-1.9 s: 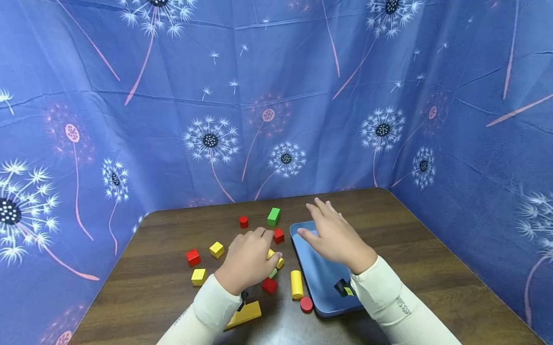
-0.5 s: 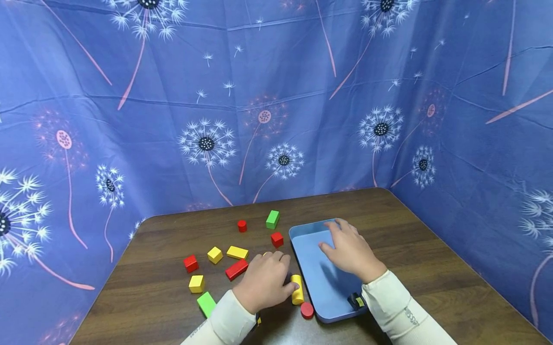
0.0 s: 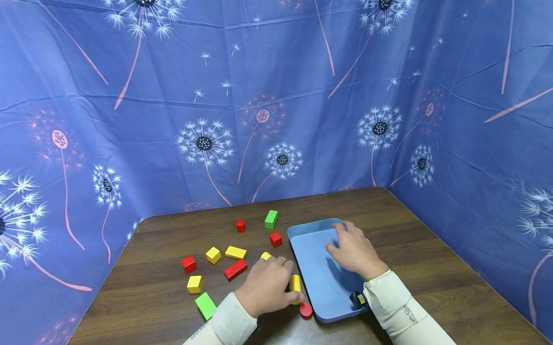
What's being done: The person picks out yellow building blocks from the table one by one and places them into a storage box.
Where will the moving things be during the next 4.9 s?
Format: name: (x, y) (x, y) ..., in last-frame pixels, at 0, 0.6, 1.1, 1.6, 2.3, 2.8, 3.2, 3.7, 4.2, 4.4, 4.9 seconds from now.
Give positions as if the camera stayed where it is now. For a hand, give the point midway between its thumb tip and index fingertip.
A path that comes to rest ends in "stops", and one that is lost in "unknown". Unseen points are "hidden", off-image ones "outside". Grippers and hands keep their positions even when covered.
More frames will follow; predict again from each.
yellow cylinder block: (296, 287) (297, 289) (297, 289) (297, 288) (294, 283) (299, 279) (304, 278) (311, 280) (312, 282) stops
left hand: (301, 288) (302, 294) (303, 295) (302, 296) (300, 287) (307, 280) (312, 281) (320, 282) (319, 286) (318, 288) (317, 290)
right hand: (336, 236) (343, 238) (347, 238) stops

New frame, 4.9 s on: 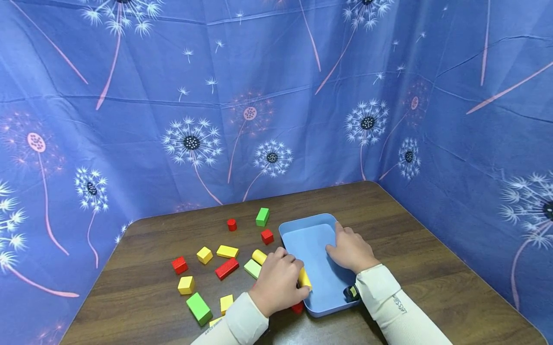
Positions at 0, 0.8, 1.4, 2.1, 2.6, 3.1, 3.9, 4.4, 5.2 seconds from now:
left hand: (308, 285) (308, 287) (309, 286) (311, 285) (311, 284) (307, 284) (290, 264) (280, 262) (274, 262)

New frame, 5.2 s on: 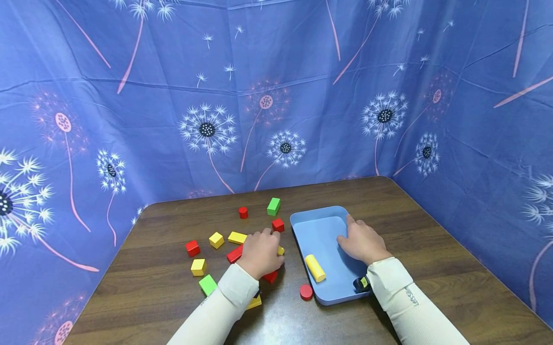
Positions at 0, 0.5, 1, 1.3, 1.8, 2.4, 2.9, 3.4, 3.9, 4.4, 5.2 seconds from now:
yellow cylinder block: (279, 250) (279, 249) (279, 250) (279, 251) (281, 251) (287, 249) (295, 248) (305, 254) (310, 259) (315, 266) (318, 270)
left hand: (285, 251) (284, 252) (282, 253) (283, 253) (286, 252) (291, 246) (299, 246) (309, 255) (314, 261) (317, 269) (320, 273)

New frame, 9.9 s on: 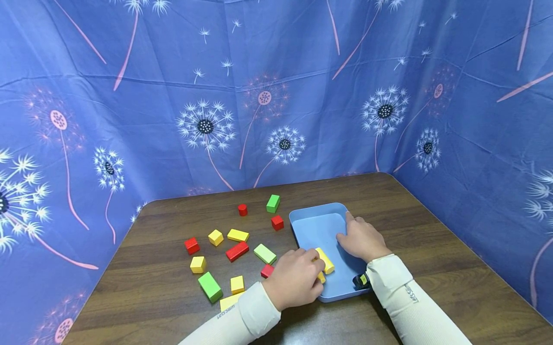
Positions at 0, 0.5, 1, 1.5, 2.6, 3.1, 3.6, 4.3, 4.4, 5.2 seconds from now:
left hand: (324, 279) (324, 279) (325, 278) (326, 278) (328, 279) (330, 279) (329, 279) (330, 282) (330, 282) (311, 260)

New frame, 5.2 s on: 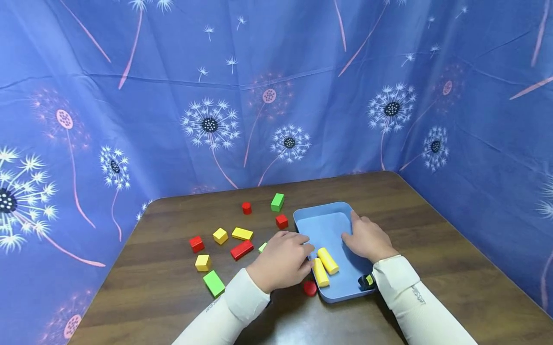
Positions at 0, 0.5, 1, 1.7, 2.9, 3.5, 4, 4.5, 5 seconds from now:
left hand: (316, 261) (286, 229) (270, 223) (263, 222) (258, 227) (254, 232) (254, 234) stops

